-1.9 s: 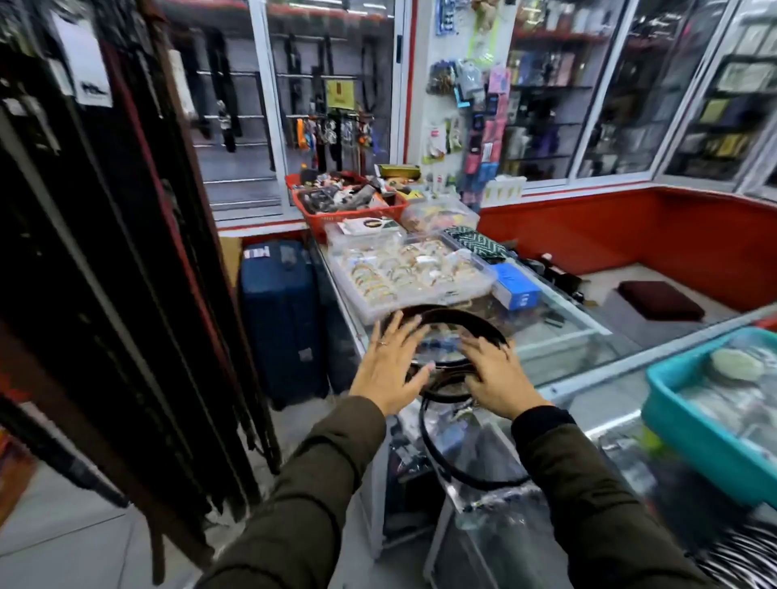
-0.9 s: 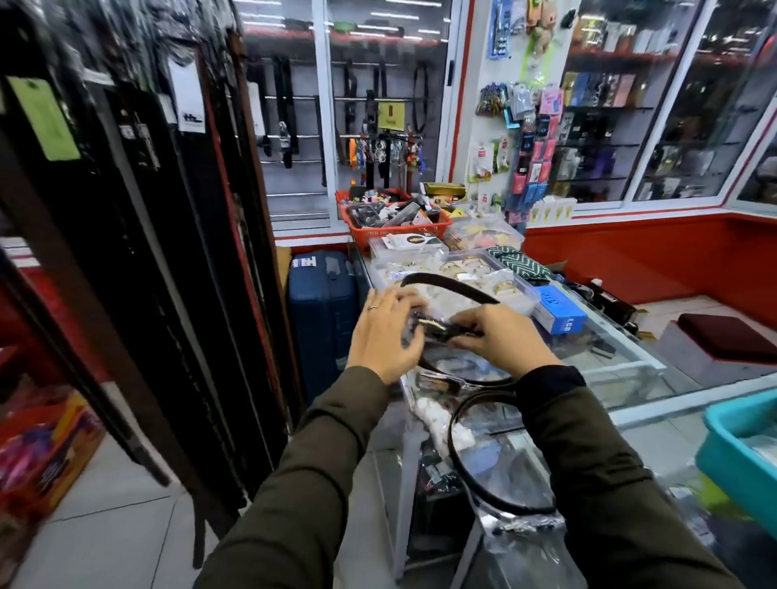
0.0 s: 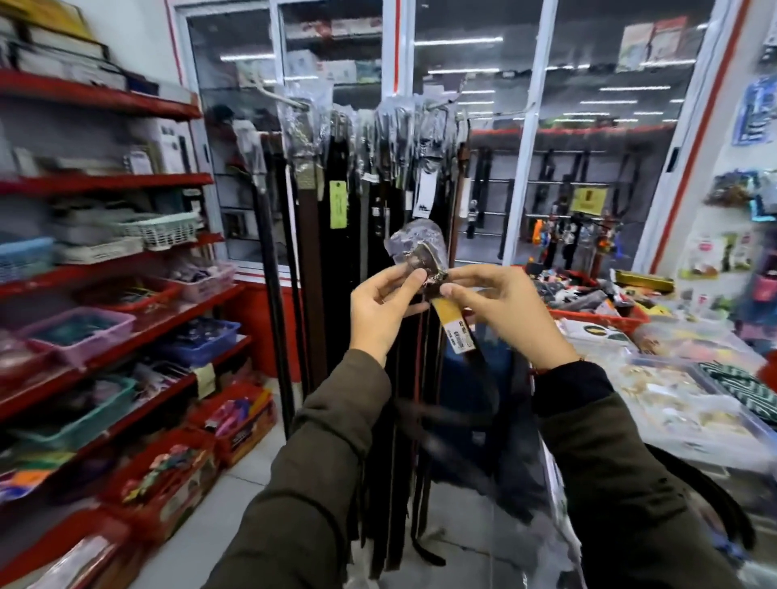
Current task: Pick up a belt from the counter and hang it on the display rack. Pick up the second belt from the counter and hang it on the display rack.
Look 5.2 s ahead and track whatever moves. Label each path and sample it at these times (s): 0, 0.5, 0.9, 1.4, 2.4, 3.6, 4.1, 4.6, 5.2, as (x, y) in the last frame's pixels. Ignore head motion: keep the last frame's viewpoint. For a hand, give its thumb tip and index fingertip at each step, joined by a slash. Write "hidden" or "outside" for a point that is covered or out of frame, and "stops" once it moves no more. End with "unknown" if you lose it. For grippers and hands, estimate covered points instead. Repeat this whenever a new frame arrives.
dark belt with yellow barcode tag: (483, 395) (370, 392) (304, 334) (281, 304) (302, 334) stops
dark brown belt with yellow and white tag: hidden hidden hidden hidden hidden outside outside outside (423, 516)
left hand: (419, 278)/(417, 270) (356, 247)/(354, 235) (278, 161)/(274, 150) (254, 120)/(259, 118) (335, 238)/(325, 196) outside outside (528, 489)/(527, 483) (419, 403)/(418, 397)
right hand: (445, 288)/(444, 278) (375, 250)/(375, 242) (301, 166)/(303, 162) (272, 118)/(282, 118) (370, 232)/(373, 194) outside outside (546, 534)/(560, 518) (428, 424)/(434, 416)

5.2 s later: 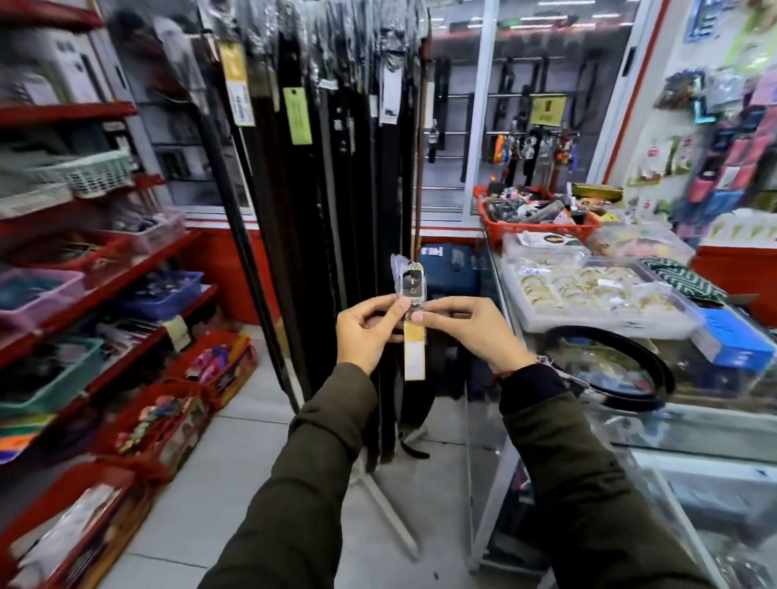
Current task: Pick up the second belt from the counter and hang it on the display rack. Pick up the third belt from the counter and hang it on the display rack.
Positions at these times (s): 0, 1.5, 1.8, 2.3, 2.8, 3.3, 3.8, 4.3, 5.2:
dark brown belt with yellow and white tag: (416, 395) (242, 214) (240, 211) (259, 221) (275, 200) stops
black belt with silver buckle: (603, 368) (603, 368) (603, 368) (603, 368) (603, 368) (603, 368) (603, 368) (603, 361) (511, 344)
left hand: (403, 305)/(402, 301) outside outside (214, 35)/(209, 29) (304, 143)/(285, 90) (437, 262)/(427, 223) (544, 359)/(555, 328) (554, 376)/(564, 370) (479, 275)/(473, 272)
right hand: (414, 319)/(418, 314) outside (205, 3)/outside (236, 50)/(238, 31) (330, 131)/(334, 90) (462, 257)/(475, 226) (587, 378)/(596, 347) (571, 389)/(574, 382) (491, 281)/(497, 277)

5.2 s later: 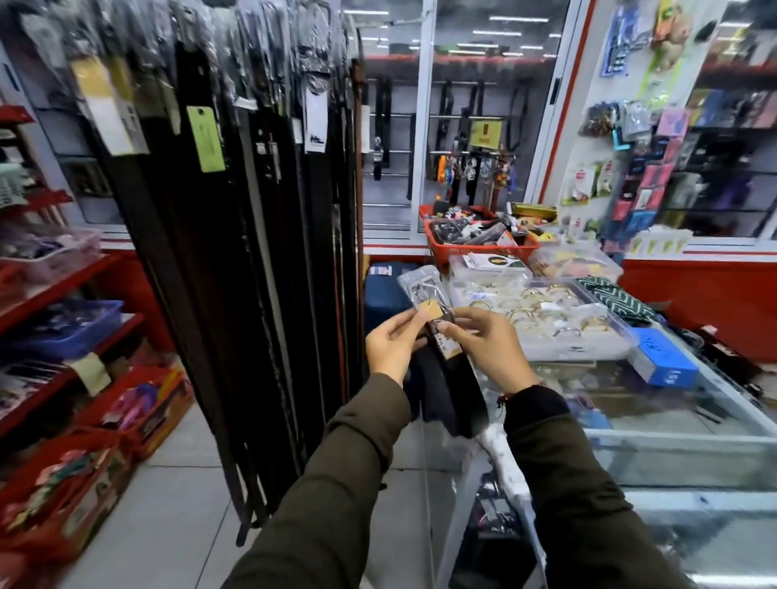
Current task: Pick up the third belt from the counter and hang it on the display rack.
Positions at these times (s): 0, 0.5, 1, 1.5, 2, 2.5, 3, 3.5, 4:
black belt with silver buckle: (461, 389) (371, 347) (363, 258) (360, 245) (354, 250) (338, 247) stops
left hand: (424, 316)/(417, 311) (362, 215)/(358, 204) (325, 65)/(319, 59) (335, 29)/(329, 28) (321, 50)/(312, 46) (319, 111)/(312, 56) (246, 126)/(229, 52) (97, 148)/(79, 81) (134, 155)/(112, 91)
right hand: (437, 323)/(443, 318) (390, 224)/(386, 214) (358, 77)/(356, 69) (366, 47)/(360, 45) (366, 73)/(364, 58) (335, 130)/(339, 71) (306, 135)/(315, 79) (138, 154)/(118, 84) (163, 159)/(138, 92)

